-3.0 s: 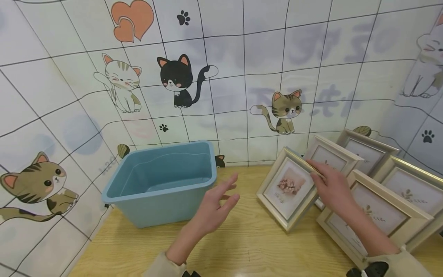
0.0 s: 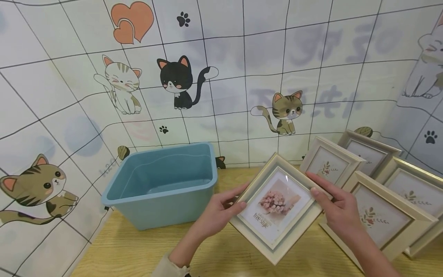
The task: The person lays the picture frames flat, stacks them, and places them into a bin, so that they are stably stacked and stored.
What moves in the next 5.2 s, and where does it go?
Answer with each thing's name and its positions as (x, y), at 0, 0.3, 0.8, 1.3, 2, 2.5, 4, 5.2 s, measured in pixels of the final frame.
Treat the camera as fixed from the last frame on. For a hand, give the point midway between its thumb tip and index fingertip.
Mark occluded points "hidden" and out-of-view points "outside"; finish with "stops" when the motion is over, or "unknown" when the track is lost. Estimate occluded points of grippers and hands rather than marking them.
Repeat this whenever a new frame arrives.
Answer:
gold picture frame with pink flower photo: (275, 207) (277, 202) (280, 201) (272, 211) (267, 222) stops
left hand: (251, 193) (247, 195) (242, 193) (241, 192) (243, 196) (242, 196) (243, 200) (243, 202)
right hand: (313, 181) (317, 180) (321, 183) (314, 208) (306, 231) (303, 230) (301, 230) (321, 212)

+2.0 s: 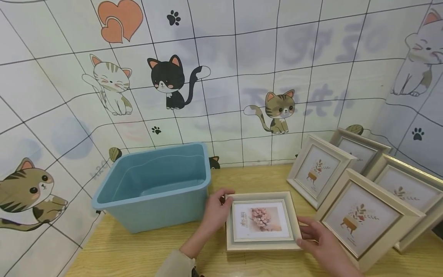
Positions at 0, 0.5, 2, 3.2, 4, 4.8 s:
right hand: (299, 229) (297, 228) (295, 228) (314, 210) (393, 176) (377, 190)

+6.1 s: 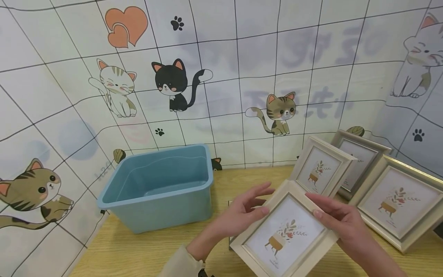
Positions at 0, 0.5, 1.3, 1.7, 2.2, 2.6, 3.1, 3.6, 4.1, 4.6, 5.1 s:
cream wooden picture frame with plant print: (284, 235) (284, 236) (289, 232) (291, 222) (282, 215) (272, 214) (264, 216) stops
left hand: (273, 195) (278, 203) (275, 208) (269, 204) (255, 195) (248, 193) (243, 193) stops
right hand: (314, 203) (316, 205) (324, 202) (324, 198) (314, 200) (305, 208) (297, 213) (296, 216) stops

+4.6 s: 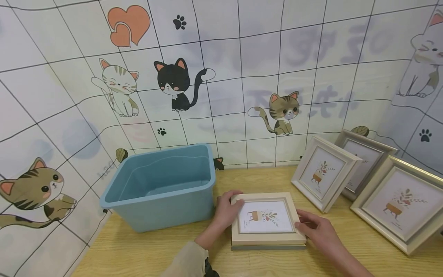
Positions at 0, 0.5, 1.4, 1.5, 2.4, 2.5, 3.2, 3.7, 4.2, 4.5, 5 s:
white picture frame with plant print: (323, 172) (323, 172) (323, 172) (323, 172) (323, 172) (323, 172) (322, 173) (326, 173) (329, 172) (325, 170) (309, 184)
left hand: (245, 196) (245, 196) (245, 198) (245, 198) (245, 197) (245, 197) (246, 197) (246, 197) (243, 188) (244, 181) (252, 178)
right hand: (299, 217) (299, 218) (299, 220) (299, 220) (350, 153) (355, 144) (340, 150) (348, 151) (355, 151) (358, 151) (342, 160)

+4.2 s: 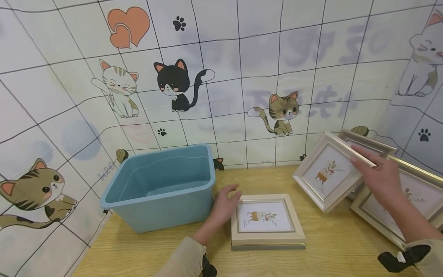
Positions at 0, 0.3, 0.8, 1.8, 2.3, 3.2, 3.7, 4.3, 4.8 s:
white picture frame with plant print: (328, 172) (325, 170) (308, 184) (277, 204) (275, 206) (282, 190) (274, 202) (266, 209) (265, 210)
left hand: (243, 188) (244, 181) (252, 178) (258, 171) (257, 173) (253, 182) (247, 185) (243, 189) (244, 189)
right hand: (354, 151) (357, 151) (341, 160) (303, 169) (301, 171) (312, 165) (308, 192) (302, 210) (301, 214)

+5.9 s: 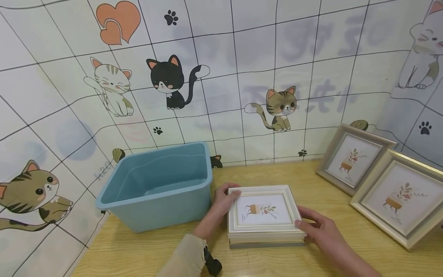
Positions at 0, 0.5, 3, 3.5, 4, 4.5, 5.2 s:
gold picture frame with plant print: (401, 198) (401, 198) (387, 203) (357, 195) (322, 198) (302, 214) (295, 214)
left hand: (242, 190) (242, 190) (242, 189) (246, 178) (264, 173) (277, 182) (274, 182)
right hand: (299, 215) (308, 219) (411, 164) (395, 161) (358, 168) (335, 180) (329, 180)

